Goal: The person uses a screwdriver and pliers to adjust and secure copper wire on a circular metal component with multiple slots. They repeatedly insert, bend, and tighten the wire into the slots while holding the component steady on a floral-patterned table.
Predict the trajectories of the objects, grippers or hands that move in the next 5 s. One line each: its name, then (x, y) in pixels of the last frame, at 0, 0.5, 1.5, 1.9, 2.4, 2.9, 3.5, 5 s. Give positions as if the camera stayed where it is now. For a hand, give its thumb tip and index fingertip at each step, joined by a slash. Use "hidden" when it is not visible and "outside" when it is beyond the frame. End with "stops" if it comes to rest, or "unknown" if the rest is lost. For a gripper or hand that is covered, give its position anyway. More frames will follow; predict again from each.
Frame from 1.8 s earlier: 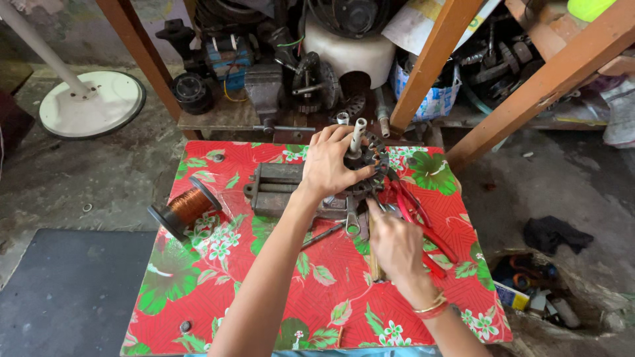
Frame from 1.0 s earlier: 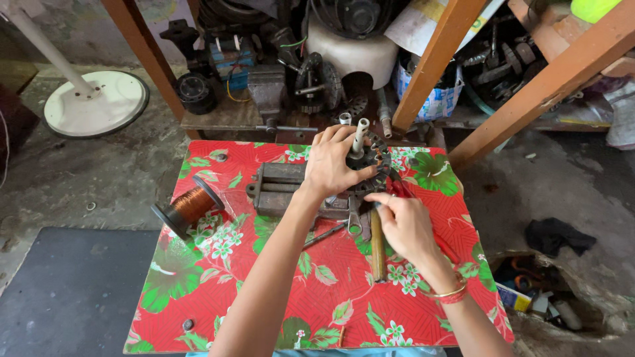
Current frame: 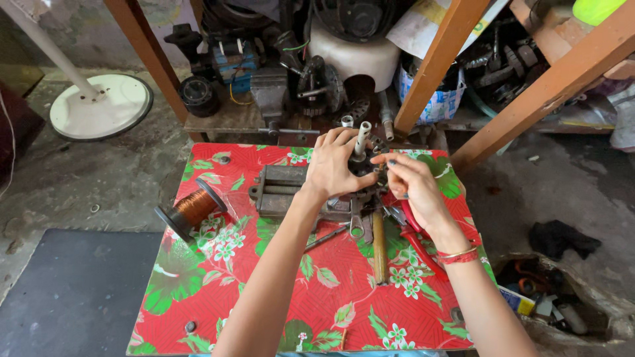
spool of copper wire: (192, 209) (192, 209) (192, 209) (192, 209) (192, 209) (192, 209) (194, 210) (236, 253)
right hand: (390, 163)/(375, 163) (401, 180)/(394, 176) (375, 210)/(371, 204) (376, 217)/(374, 204) (378, 214)/(374, 200) (386, 193)/(371, 187) (393, 191)/(381, 187) (389, 183)/(378, 179)

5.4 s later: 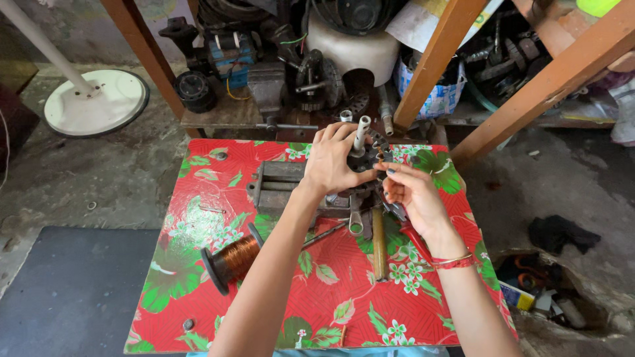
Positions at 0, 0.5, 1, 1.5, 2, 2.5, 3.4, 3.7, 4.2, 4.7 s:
left hand: (373, 174)/(367, 137) (372, 173)/(366, 141) (371, 173)/(365, 141) (370, 173)/(366, 143) (371, 171)/(366, 141) (369, 160)/(366, 140) (372, 165)/(365, 141) (374, 166)/(366, 139) (366, 163)/(366, 141) (368, 170)/(367, 141)
right hand: (393, 173)/(379, 168) (463, 157)/(453, 157) (418, 193)/(411, 190) (392, 211)/(386, 197) (398, 207)/(388, 205) (386, 214)/(386, 194) (381, 234)/(371, 221) (382, 227)/(366, 215) (387, 179)/(373, 177) (385, 176)/(369, 173)

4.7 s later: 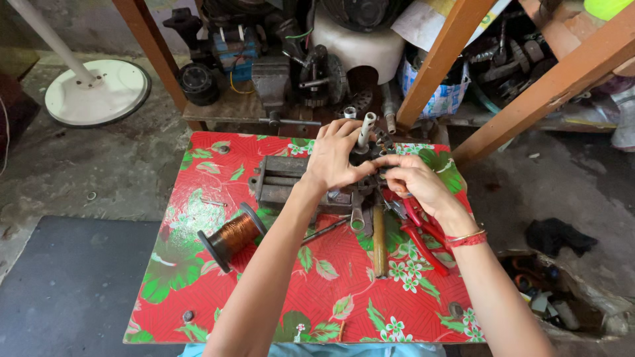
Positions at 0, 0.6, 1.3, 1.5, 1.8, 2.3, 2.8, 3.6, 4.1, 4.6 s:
right hand: (387, 175)/(370, 171) (388, 171)/(373, 167) (390, 192)/(380, 193) (388, 198)/(380, 190) (379, 192)/(375, 189) (380, 193)/(375, 187) (380, 194)/(375, 190) (380, 193)/(377, 190) (375, 194)/(375, 189) (402, 182)/(401, 175)

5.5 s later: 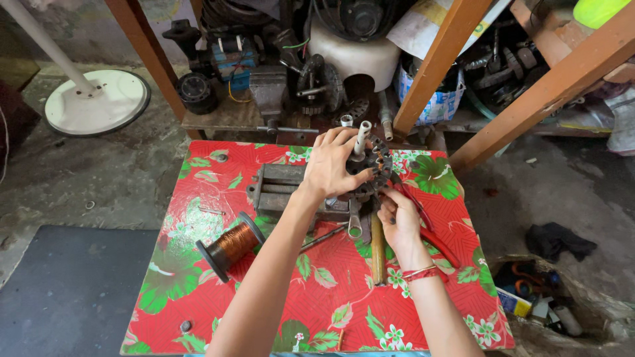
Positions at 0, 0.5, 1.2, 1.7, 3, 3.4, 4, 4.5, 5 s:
left hand: (369, 176)/(366, 147) (369, 176)/(366, 147) (370, 174)/(366, 147) (370, 174)/(366, 148) (365, 168)/(365, 147) (369, 174)/(366, 147) (372, 175)/(368, 147) (370, 176)/(366, 146) (364, 164)/(366, 145)
right hand: (388, 190)/(387, 194) (383, 191)/(386, 197) (390, 190)/(386, 183) (388, 196)/(385, 189) (378, 177)/(377, 172) (381, 166)/(382, 161) (397, 180)/(398, 174) (388, 192)/(389, 186) (374, 203)/(376, 194)

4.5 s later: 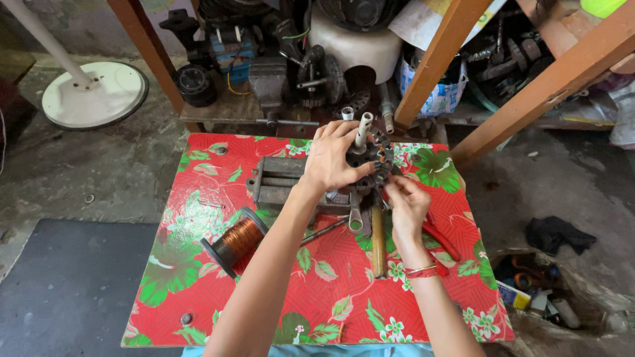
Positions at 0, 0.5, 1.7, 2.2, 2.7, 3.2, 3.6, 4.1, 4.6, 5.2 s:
spool of copper wire: (236, 242) (236, 242) (239, 243) (265, 237) (263, 237) hidden hidden hidden hidden (309, 242)
left hand: (371, 169)/(367, 139) (365, 158)/(366, 138) (366, 155)/(364, 140) (366, 154)/(364, 138) (371, 164)/(369, 140) (364, 177)/(371, 141) stops
right hand: (389, 185)/(390, 179) (375, 196)/(377, 188) (387, 204)/(380, 191) (405, 189)/(392, 174) (376, 190)/(372, 166) (369, 195)/(369, 167) (370, 198)/(370, 192) (377, 196)/(377, 193) (403, 186)/(394, 191) (427, 180)/(400, 177)

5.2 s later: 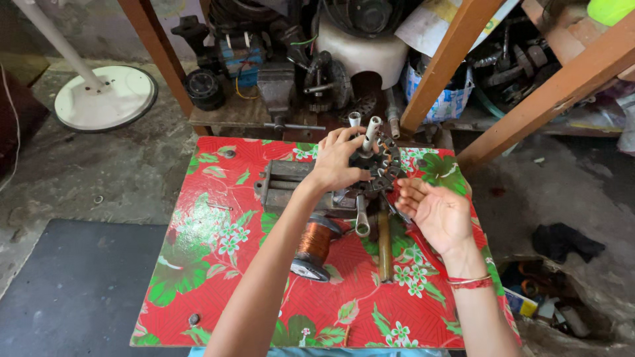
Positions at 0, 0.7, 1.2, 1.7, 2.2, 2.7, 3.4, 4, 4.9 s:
spool of copper wire: (315, 245) (319, 244) (319, 244) (319, 244) (319, 244) (319, 244) (319, 244) (365, 237) (351, 240)
right hand: (433, 185)/(406, 181) (424, 192)/(414, 183) (408, 194)/(391, 175) (399, 186)/(388, 178) (394, 182)/(382, 169) (376, 192)/(372, 171) (380, 208)/(374, 208) (437, 187)/(431, 196) (438, 198)/(419, 189)

